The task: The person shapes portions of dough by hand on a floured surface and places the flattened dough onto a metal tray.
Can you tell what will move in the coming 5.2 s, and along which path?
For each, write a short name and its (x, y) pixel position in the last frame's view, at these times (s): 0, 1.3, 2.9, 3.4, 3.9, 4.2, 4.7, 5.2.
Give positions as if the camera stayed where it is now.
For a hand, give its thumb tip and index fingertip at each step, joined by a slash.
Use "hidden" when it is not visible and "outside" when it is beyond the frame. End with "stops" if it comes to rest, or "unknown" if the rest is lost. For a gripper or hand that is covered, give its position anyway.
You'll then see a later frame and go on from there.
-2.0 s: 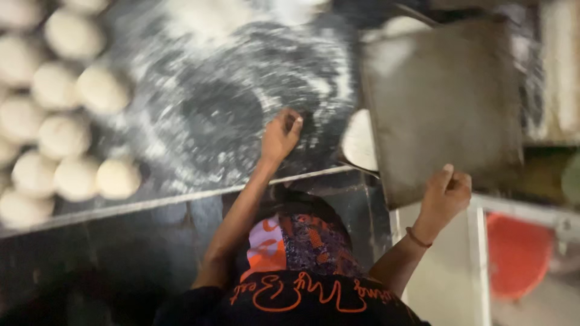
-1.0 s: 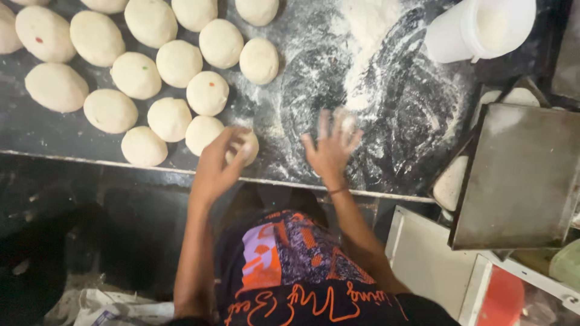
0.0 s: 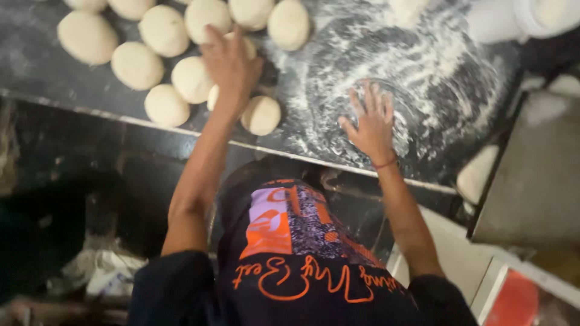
dough portion with red speck: (237, 51) (366, 90) (367, 85) (366, 91) (375, 81) (373, 84) (386, 103) (386, 103)
left hand: (258, 59)/(236, 22) (369, 91)/(375, 67) (337, 39)/(351, 52) (336, 92)/(345, 99) (341, 55)/(349, 62) (344, 85)/(347, 92) (363, 106)/(367, 108) (341, 120)/(349, 129)
right hand: (341, 120)/(352, 90) (391, 110)/(415, 98) (394, 66)/(413, 46) (364, 44)/(397, 13) outside (378, 48)/(388, 34) outside (451, 57)/(481, 44)

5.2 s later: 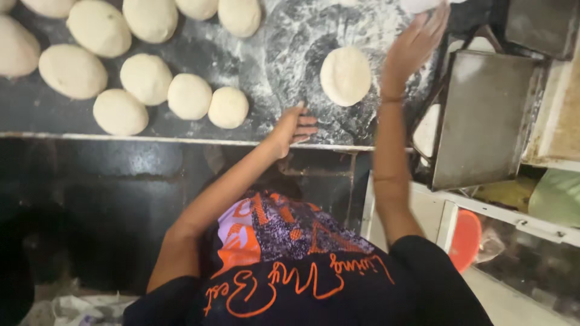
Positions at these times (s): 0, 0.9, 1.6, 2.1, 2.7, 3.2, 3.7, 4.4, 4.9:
left hand: (302, 102)/(310, 110) (279, 92)/(293, 96) (292, 110)/(307, 115) (319, 99)/(325, 108) (322, 103)/(331, 109) (304, 97)/(317, 107) (310, 98)/(319, 105) (309, 99)/(317, 105) (408, 79)/(395, 46)
right hand: (389, 29)/(413, 15) outside (307, 49)/(312, 16) (328, 40)/(325, 21) (342, 45)/(368, 16) (334, 68)/(350, 40) (325, 47)/(331, 30) (306, 53)/(334, 30) (330, 76)/(341, 59)

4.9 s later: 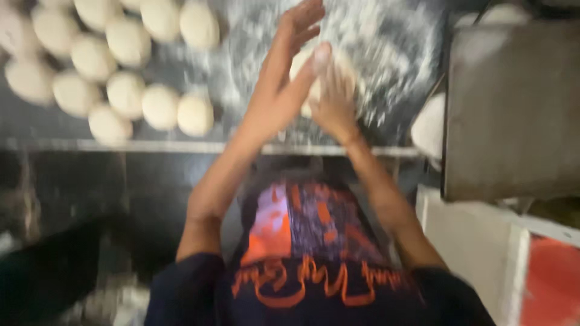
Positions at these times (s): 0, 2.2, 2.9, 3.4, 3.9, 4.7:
dough portion with red speck: (324, 81) (284, 80) (326, 76) (352, 75) (457, 122) (518, 120)
left hand: (319, 61)/(307, 29) (169, 97)/(182, 91) (310, 74)/(295, 67) (354, 71)/(347, 49) (413, 75)/(411, 75) (511, 99)/(514, 89)

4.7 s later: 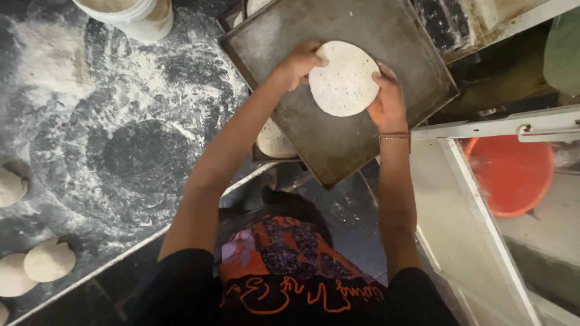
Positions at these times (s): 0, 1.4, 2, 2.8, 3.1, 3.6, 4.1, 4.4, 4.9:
dough portion with red speck: (344, 79) (335, 69) stops
pale dough portion: outside outside outside outside outside outside outside outside (45, 239)
left hand: (328, 62)/(330, 47) (365, 23)/(351, 29) (96, 230)/(100, 226) (124, 232)/(118, 219) (116, 237)/(115, 219) (26, 294)/(30, 272) (1, 304)/outside outside (36, 233)/(31, 230)
right hand: (375, 74)/(369, 59) (346, 126)/(342, 117) (156, 214)/(130, 199) (129, 120)/(131, 86) (135, 196)/(118, 167) (140, 150)/(131, 142) (160, 119)/(161, 115) (160, 120)/(162, 116) (160, 132)/(157, 129)

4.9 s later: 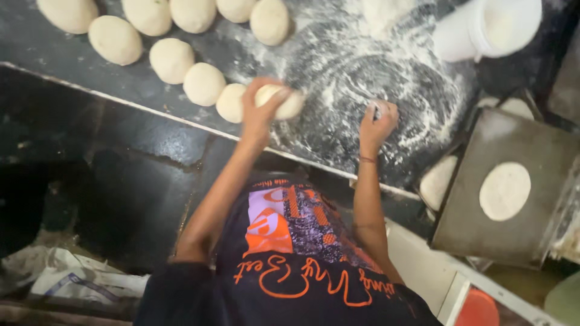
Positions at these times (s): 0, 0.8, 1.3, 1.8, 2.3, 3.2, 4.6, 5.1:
pale dough portion: (279, 101) (360, 81) (357, 79) (350, 91) (350, 99) (352, 100) (349, 100) (348, 103)
left hand: (286, 94)/(279, 86) (370, 69)/(371, 49) (346, 43)/(325, 24) (335, 73)/(340, 86) (327, 107)/(329, 115) (331, 107)/(332, 111) (316, 105)/(319, 110) (326, 98)/(322, 102)
right hand: (371, 107)/(374, 104) (376, 115)/(376, 113) outside (357, 75)/(361, 58) (408, 35)/(450, 16) (376, 46)/(415, 29) unknown

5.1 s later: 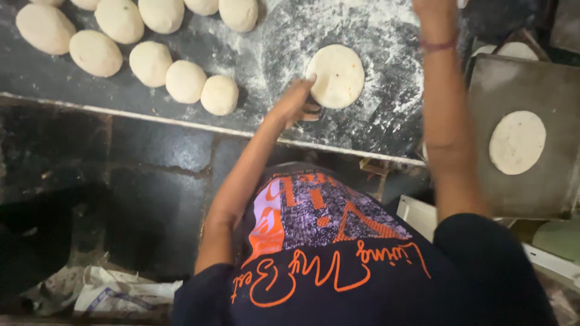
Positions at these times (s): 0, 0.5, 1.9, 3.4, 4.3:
pale dough portion: (335, 76) (340, 81) (339, 89) (334, 84) (335, 85)
left hand: (312, 75)/(311, 81) (310, 84)/(312, 88) (306, 104)/(312, 102) (291, 67)/(286, 62) (357, 22)/(350, 39)

